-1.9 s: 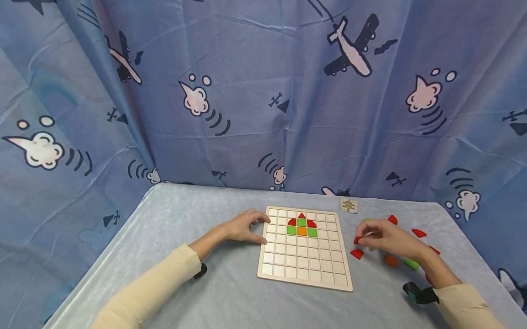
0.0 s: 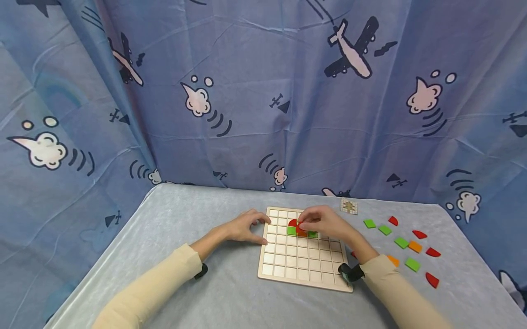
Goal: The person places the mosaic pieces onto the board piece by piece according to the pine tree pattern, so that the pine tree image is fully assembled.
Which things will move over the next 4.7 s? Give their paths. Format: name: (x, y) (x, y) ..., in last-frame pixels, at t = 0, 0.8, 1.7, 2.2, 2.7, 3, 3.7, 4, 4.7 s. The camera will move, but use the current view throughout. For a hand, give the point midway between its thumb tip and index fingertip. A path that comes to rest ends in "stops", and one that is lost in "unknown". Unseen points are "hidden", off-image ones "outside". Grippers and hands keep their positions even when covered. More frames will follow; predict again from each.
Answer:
red quarter-circle tile: (301, 229) (286, 229) stops
right hand: (307, 224) (294, 225) (292, 227) (292, 228) (293, 228) (302, 226) (335, 229) (348, 231) (369, 246)

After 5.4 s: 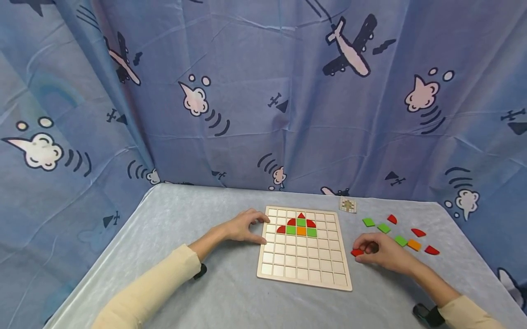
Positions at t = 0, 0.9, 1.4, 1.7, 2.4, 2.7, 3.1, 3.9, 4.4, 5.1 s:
red quarter-circle tile: (357, 252) (359, 243) (352, 237) (345, 234) (332, 231) (324, 227) (322, 228) (322, 233) stops
right hand: (362, 254) (362, 245) (355, 236) (350, 233) (337, 230) (331, 226) (330, 228) (330, 231) (329, 232) (352, 224)

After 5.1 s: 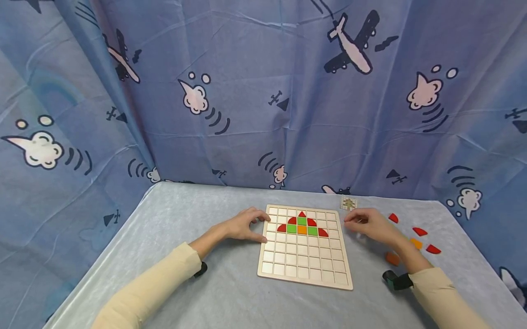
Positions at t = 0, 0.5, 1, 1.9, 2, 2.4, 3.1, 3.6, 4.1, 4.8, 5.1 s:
green square tile: (413, 260) (413, 260) (413, 260) (411, 260) (411, 260) (411, 260) (398, 246) (374, 237) (349, 238) (323, 242) (312, 239)
right hand: (352, 223) (375, 221) (398, 233) (416, 257) (416, 258) (416, 258) (404, 245) (380, 234) (357, 234) (331, 239) (320, 237)

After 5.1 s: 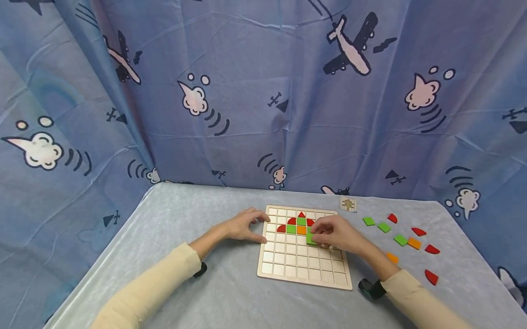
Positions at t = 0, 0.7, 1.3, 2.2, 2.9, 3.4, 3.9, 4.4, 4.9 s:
right hand: (319, 237) (310, 238) (310, 238) (310, 238) (329, 232) (351, 233) (375, 240) (392, 248) (397, 250)

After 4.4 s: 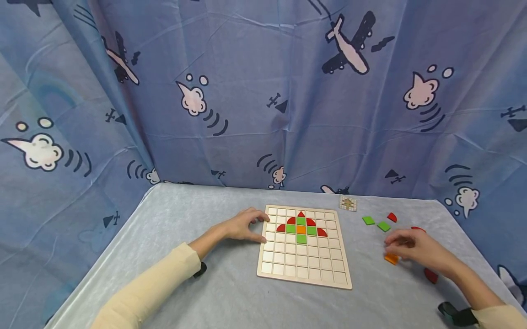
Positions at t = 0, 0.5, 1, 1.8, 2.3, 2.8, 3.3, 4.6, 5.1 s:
red quarter-circle tile: (431, 276) (431, 276) (431, 276) (431, 276) (431, 273) (427, 270) (406, 257) (346, 236) (333, 239)
right hand: (392, 247) (396, 250) (409, 253) (427, 270) (429, 273) (429, 272) (411, 254) (355, 235) (343, 238)

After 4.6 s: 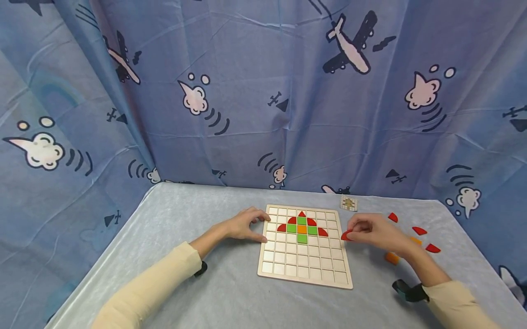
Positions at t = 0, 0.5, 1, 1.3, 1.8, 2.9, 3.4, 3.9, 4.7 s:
red quarter-circle tile: (348, 236) (334, 239) (324, 238) (319, 236) (309, 234) (298, 234) (292, 236) stops
right hand: (356, 235) (343, 238) (333, 236) (325, 233) (314, 233) (305, 233) (301, 232) stops

